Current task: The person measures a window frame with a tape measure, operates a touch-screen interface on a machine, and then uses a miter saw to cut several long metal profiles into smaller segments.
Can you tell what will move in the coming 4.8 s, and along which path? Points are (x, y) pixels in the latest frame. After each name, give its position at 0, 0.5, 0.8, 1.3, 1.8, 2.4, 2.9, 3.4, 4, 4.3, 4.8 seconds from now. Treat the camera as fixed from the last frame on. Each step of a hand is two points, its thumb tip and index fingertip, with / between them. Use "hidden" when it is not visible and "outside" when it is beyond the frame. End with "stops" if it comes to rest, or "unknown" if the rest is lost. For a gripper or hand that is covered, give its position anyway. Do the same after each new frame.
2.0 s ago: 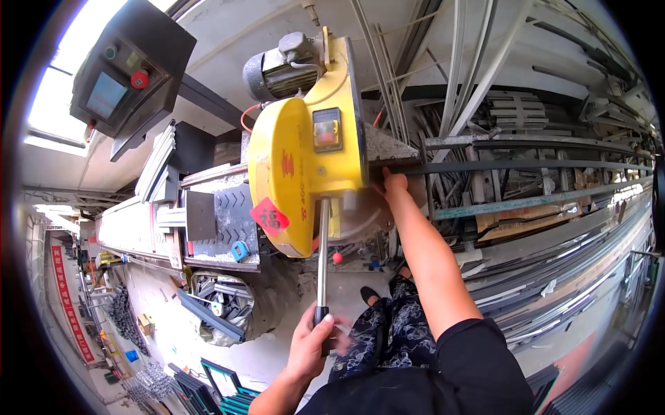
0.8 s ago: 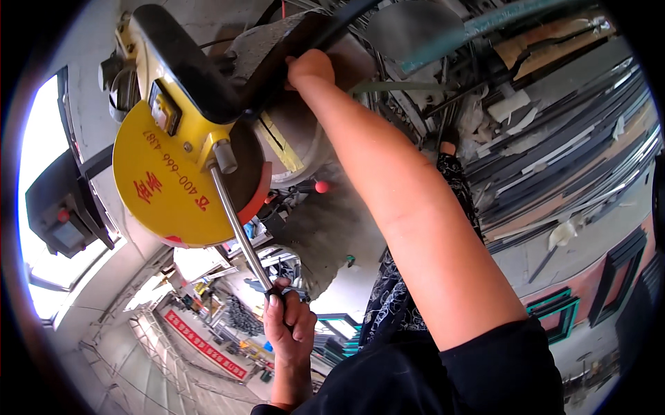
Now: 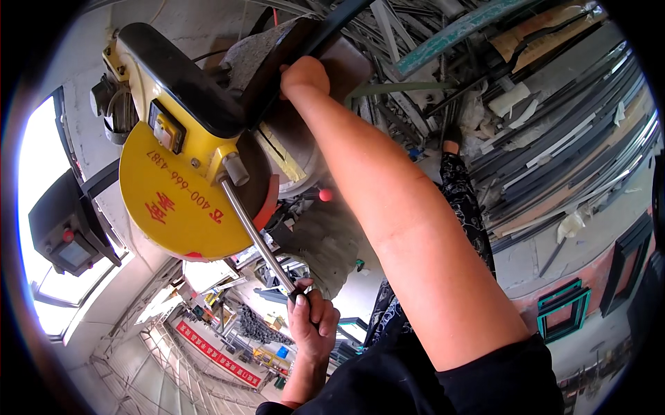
yellow miter saw head with lever handle: (189, 171) (192, 171) (190, 169) (199, 162) (221, 145) (213, 147) (75, 217) (107, 174) stops
long dark gray metal profile: (338, 21) (345, 14) outside outside outside outside outside outside outside outside outside
left hand: (297, 297)/(309, 283) (307, 291)/(315, 278) (311, 288)/(318, 274) (329, 275)/(334, 262) (342, 260)/(348, 250) (338, 272)/(342, 261) (106, 361)/(119, 327) (232, 244)/(243, 229) (276, 127)/(252, 123) (281, 153)/(275, 153) (297, 105)/(296, 111)
right hand: (287, 73)/(289, 75) (285, 69)/(293, 78) (285, 67)/(294, 77) (295, 68)/(303, 70) (303, 63)/(311, 65) (304, 59)/(311, 62) (301, 63)/(307, 71) (306, 61)/(313, 68) (355, 41)/(359, 48) (406, 2)/(411, 9) outside

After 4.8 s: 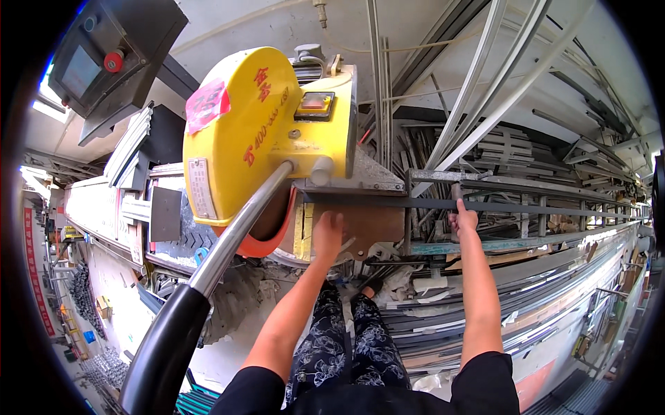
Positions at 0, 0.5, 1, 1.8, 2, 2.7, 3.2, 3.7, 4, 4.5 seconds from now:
yellow miter saw head with lever handle: (262, 140) (262, 140) (262, 140) (262, 140) (262, 140) (262, 140) (262, 140) (267, 137) (268, 152) (252, 179)
long dark gray metal profile: (483, 206) (489, 205) (483, 206) (411, 201) (410, 195) (432, 194) (440, 196) (464, 205) stops
left hand: (341, 216)/(334, 216) (349, 203)/(348, 209) (352, 199)/(352, 203) (336, 205)/(333, 206) (284, 212)/(274, 204) (333, 305)/(326, 293) outside/(120, 386) (236, 363)/(267, 316) (245, 379)/(290, 331) (276, 355)/(266, 333)
right hand: (460, 199)/(457, 211) (493, 201)/(487, 212) (489, 201)/(482, 215) (426, 205)/(432, 195) (421, 203)/(426, 189) (431, 204)/(435, 188) (415, 205)/(422, 193) (407, 208)/(415, 197) stops

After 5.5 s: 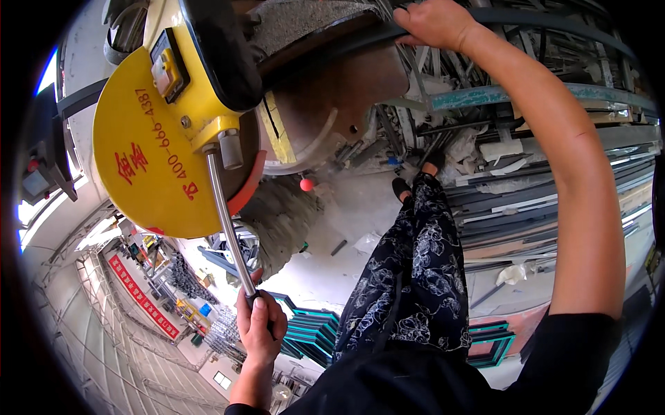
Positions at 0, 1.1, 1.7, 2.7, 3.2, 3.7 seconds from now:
yellow miter saw head with lever handle: (177, 130) (186, 129) (189, 122) (197, 124) (202, 126) (208, 126)
long dark gray metal profile: (478, 17) (489, 16) (498, 17) (497, 17) (495, 18) (502, 17)
left hand: (258, 299)/(255, 272) (275, 288)/(272, 263) (284, 287)/(280, 262) (294, 278)/(290, 256) (302, 276)/(294, 252) (306, 269)/(300, 247)

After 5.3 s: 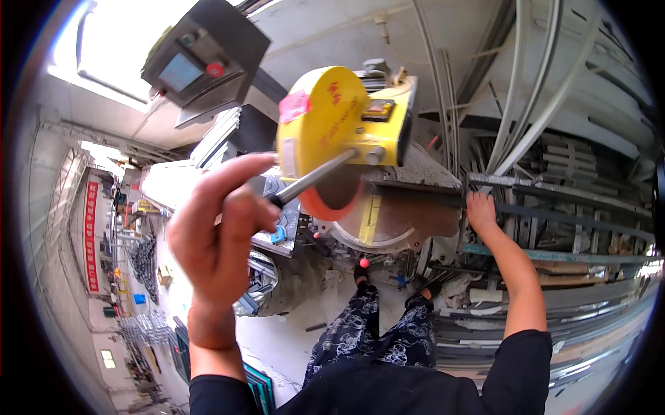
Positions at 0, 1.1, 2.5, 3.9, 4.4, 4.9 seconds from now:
long dark gray metal profile: (504, 209) (373, 193) (479, 298) (487, 380) (487, 371) (517, 340)
left hand: (239, 191)/(262, 160) (320, 193)/(321, 187) (249, 220)/(253, 212) (295, 298)/(297, 285) (275, 287)/(279, 276) (281, 290)/(286, 279)
right hand: (467, 206)/(472, 199) (361, 196)/(364, 195) (447, 280)/(436, 269) (449, 364)/(434, 363) (444, 352)/(428, 353) (494, 326)/(477, 329)

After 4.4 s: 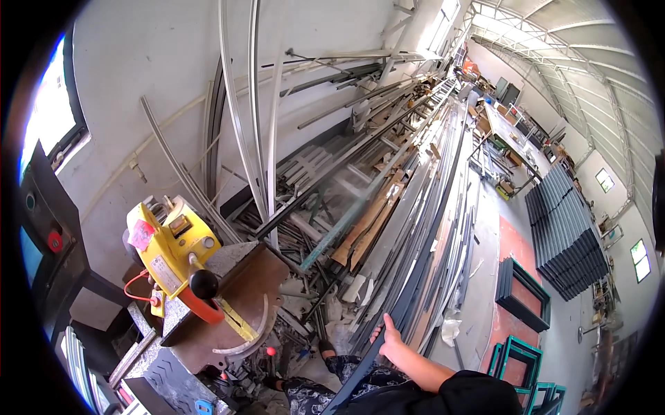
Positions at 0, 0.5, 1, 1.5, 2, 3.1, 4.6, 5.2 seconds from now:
yellow miter saw head with lever handle: (171, 249) (171, 249) (171, 249) (171, 249) (171, 249) (171, 249) (171, 249) (181, 262)
long dark gray metal profile: (416, 280) (398, 253) (377, 217) (300, 320) (288, 303) (212, 304) (216, 303) (224, 296)
left hand: outside outside (242, 414)/(231, 409) (277, 361)/(267, 358) (213, 399)/(210, 397) (177, 353)/(175, 351) (183, 353)/(175, 346) (184, 352)/(177, 345)
right hand: (386, 313)/(382, 327) (379, 269)/(375, 283) (359, 234)/(351, 245) (321, 276)/(314, 286) (342, 223)/(338, 233) (216, 351)/(216, 353) (199, 325)/(201, 330) (228, 313)/(240, 275)

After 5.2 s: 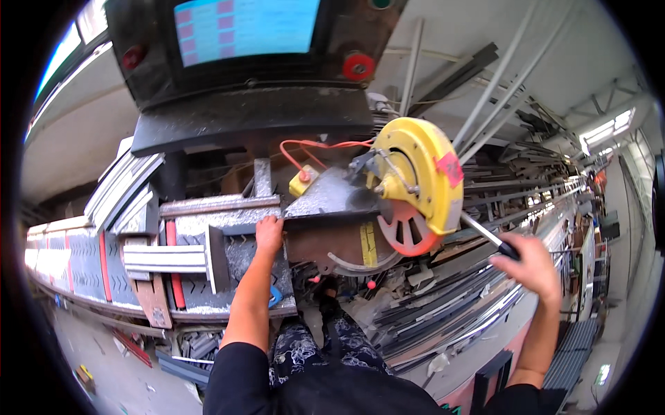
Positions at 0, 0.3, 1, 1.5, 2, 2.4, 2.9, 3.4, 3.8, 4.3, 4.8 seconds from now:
yellow miter saw head with lever handle: (418, 185) (401, 208) (384, 210) (377, 207) (379, 211) (417, 187) (399, 186) stops
long dark gray metal profile: (369, 217) (351, 221) (447, 199) (443, 206) (440, 213) hidden hidden hidden hidden hidden hidden
short dark gray metal profile segment: hidden hidden hidden hidden hidden (295, 232) (256, 352) (199, 364) (201, 365) (213, 371) (213, 371)
left hand: (284, 234)/(281, 224) (280, 235)/(277, 224) (273, 233)/(270, 226) (269, 231)/(266, 223) (271, 233)/(269, 225) (281, 234)/(280, 234) (254, 378)/(239, 372) (224, 367)/(220, 374) (219, 364)/(215, 373) (265, 335)/(258, 327) (295, 346)/(287, 341)
right hand: (492, 263)/(501, 243) (434, 312)/(442, 306) (406, 313)/(412, 315) (397, 308)/(403, 309) (398, 312)/(404, 312) (472, 266)/(487, 260) (499, 230)/(508, 213) (500, 221)/(513, 210) (525, 208)/(515, 209) (433, 205)/(434, 201) (397, 213)/(395, 205)

